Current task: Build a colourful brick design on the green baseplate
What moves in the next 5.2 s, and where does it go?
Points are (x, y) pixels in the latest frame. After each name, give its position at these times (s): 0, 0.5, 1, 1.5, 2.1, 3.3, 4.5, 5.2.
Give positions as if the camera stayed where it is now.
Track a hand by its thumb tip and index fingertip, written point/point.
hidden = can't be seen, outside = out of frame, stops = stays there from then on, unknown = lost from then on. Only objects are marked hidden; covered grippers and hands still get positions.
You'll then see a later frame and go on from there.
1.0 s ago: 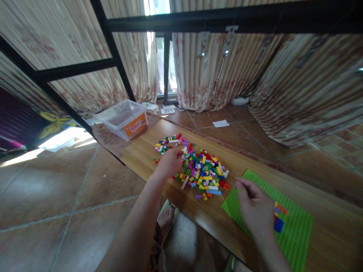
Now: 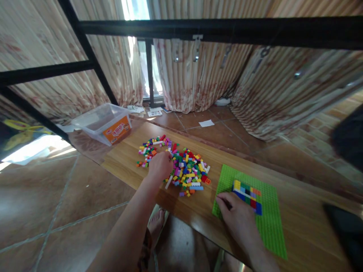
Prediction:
lime green brick: hidden (224, 189) (239, 201) (240, 201) (243, 201) hidden hidden (242, 201)
left hand: (171, 161)/(172, 160) (222, 190)/(227, 190) (239, 199)/(243, 197) (236, 197)/(239, 203) (237, 200)/(239, 202) (236, 197)/(238, 202) (190, 155)/(191, 160) (185, 156)/(187, 162)
right hand: (219, 198)/(216, 200) (231, 203)/(225, 200) (243, 205)/(237, 199) (244, 204)/(242, 199) (255, 200)/(253, 197) (249, 199)/(253, 188) (222, 194)/(217, 189) (202, 184)/(198, 182)

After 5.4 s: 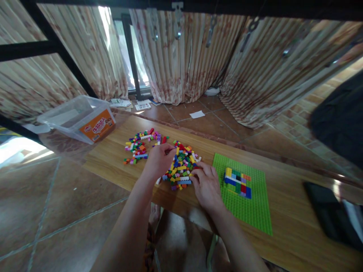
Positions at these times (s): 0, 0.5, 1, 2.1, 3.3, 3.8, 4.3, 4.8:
small yellow brick: hidden (211, 167) (217, 172) (224, 183) (220, 190) stops
left hand: (175, 151)/(178, 156) (208, 171)/(214, 172) (216, 176)/(220, 174) (223, 186)/(228, 181) (225, 181)/(224, 182) (191, 158)/(195, 158) (191, 173)/(198, 171) (193, 167)/(198, 164)
right hand: (193, 175)/(190, 175) (214, 169)/(212, 169) (224, 173)/(220, 176) unknown

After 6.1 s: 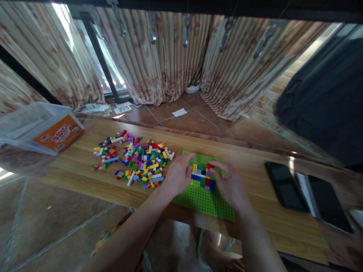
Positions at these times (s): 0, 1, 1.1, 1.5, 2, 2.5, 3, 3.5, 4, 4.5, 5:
red square brick: (209, 166) (202, 167) stops
orange square brick: (172, 168) (172, 168) (172, 168) (172, 168) (172, 168) (172, 168) (172, 168) (173, 168) (185, 167) (198, 166) (197, 165)
left hand: (189, 168)/(196, 157) (191, 172)/(198, 158) (191, 172)/(198, 158) (191, 172)/(198, 159) (172, 160)/(176, 149) (154, 156)/(158, 153) (150, 157)/(157, 155) (173, 170)/(175, 173) (191, 166)/(196, 163) (195, 168)/(199, 165) (195, 168)/(200, 165)
right hand: (212, 168)/(208, 164) (204, 168)/(199, 167) (204, 168)/(199, 167) (203, 168)/(199, 167) (207, 167)/(206, 163) (206, 166)/(206, 165) (206, 166)/(205, 166) (208, 165)/(206, 165) (211, 165)/(208, 165) (212, 166)/(208, 166) (201, 165)/(196, 164)

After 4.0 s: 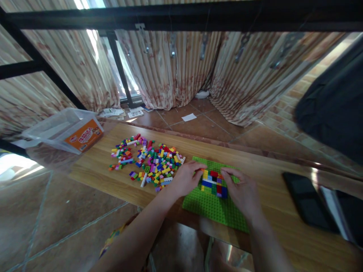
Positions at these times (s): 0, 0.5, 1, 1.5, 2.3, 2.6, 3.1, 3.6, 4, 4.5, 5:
orange square brick: (196, 172) (208, 171) (208, 171) (207, 172) (210, 173) stops
small teal brick: hidden hidden hidden hidden hidden hidden hidden (200, 173) (202, 173) (219, 167) (210, 170)
left hand: (202, 171)/(208, 169) (206, 173)/(210, 171) (206, 173)/(211, 171) (204, 173)/(211, 171) (167, 162)/(174, 162) (173, 169)/(177, 165) (173, 168)/(179, 165) (197, 176)/(201, 164) (199, 179)/(201, 170) (178, 169)/(183, 172) (189, 169)/(197, 168)
right hand: (223, 171)/(220, 171) (224, 172)/(220, 172) (212, 171)/(207, 170) (211, 170)/(207, 171) (216, 168)/(214, 169) (216, 168)/(214, 170) (216, 167)/(214, 169) (197, 177)/(196, 172) (201, 177)/(198, 174) (217, 170)/(214, 165) (210, 172)/(207, 168)

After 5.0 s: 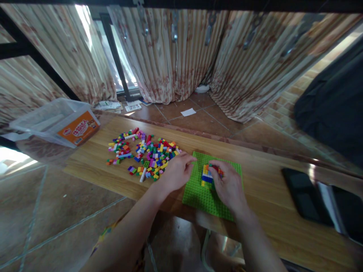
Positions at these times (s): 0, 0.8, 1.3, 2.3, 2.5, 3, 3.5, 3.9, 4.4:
left hand: (189, 164)/(197, 163) (199, 175)/(207, 169) (201, 176)/(207, 170) (199, 176)/(204, 164) (199, 179)/(208, 162) (201, 180)/(210, 165) (202, 186)/(206, 165) (161, 152)/(167, 150) (172, 156)/(177, 150)
right hand: (211, 167)/(208, 164) (210, 167)/(206, 163) (210, 165)/(206, 165) (219, 162)/(214, 161) (225, 160)/(220, 159) (233, 164)/(229, 163) (220, 168)/(222, 169) stops

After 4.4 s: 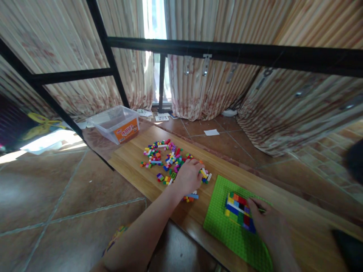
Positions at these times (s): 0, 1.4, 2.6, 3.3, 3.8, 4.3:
white brick: hidden hidden (228, 178) (270, 203) (252, 203) (253, 204)
left hand: (201, 174)/(205, 169) (194, 167)/(198, 169) (230, 184)/(232, 181) (237, 191)/(238, 189) (240, 203)/(248, 197) (239, 205)/(249, 201)
right hand: (249, 200)/(248, 203) (249, 201)/(246, 201) (259, 198)/(252, 194) (274, 208)/(267, 206) (257, 205)/(252, 206) (257, 205)/(250, 205)

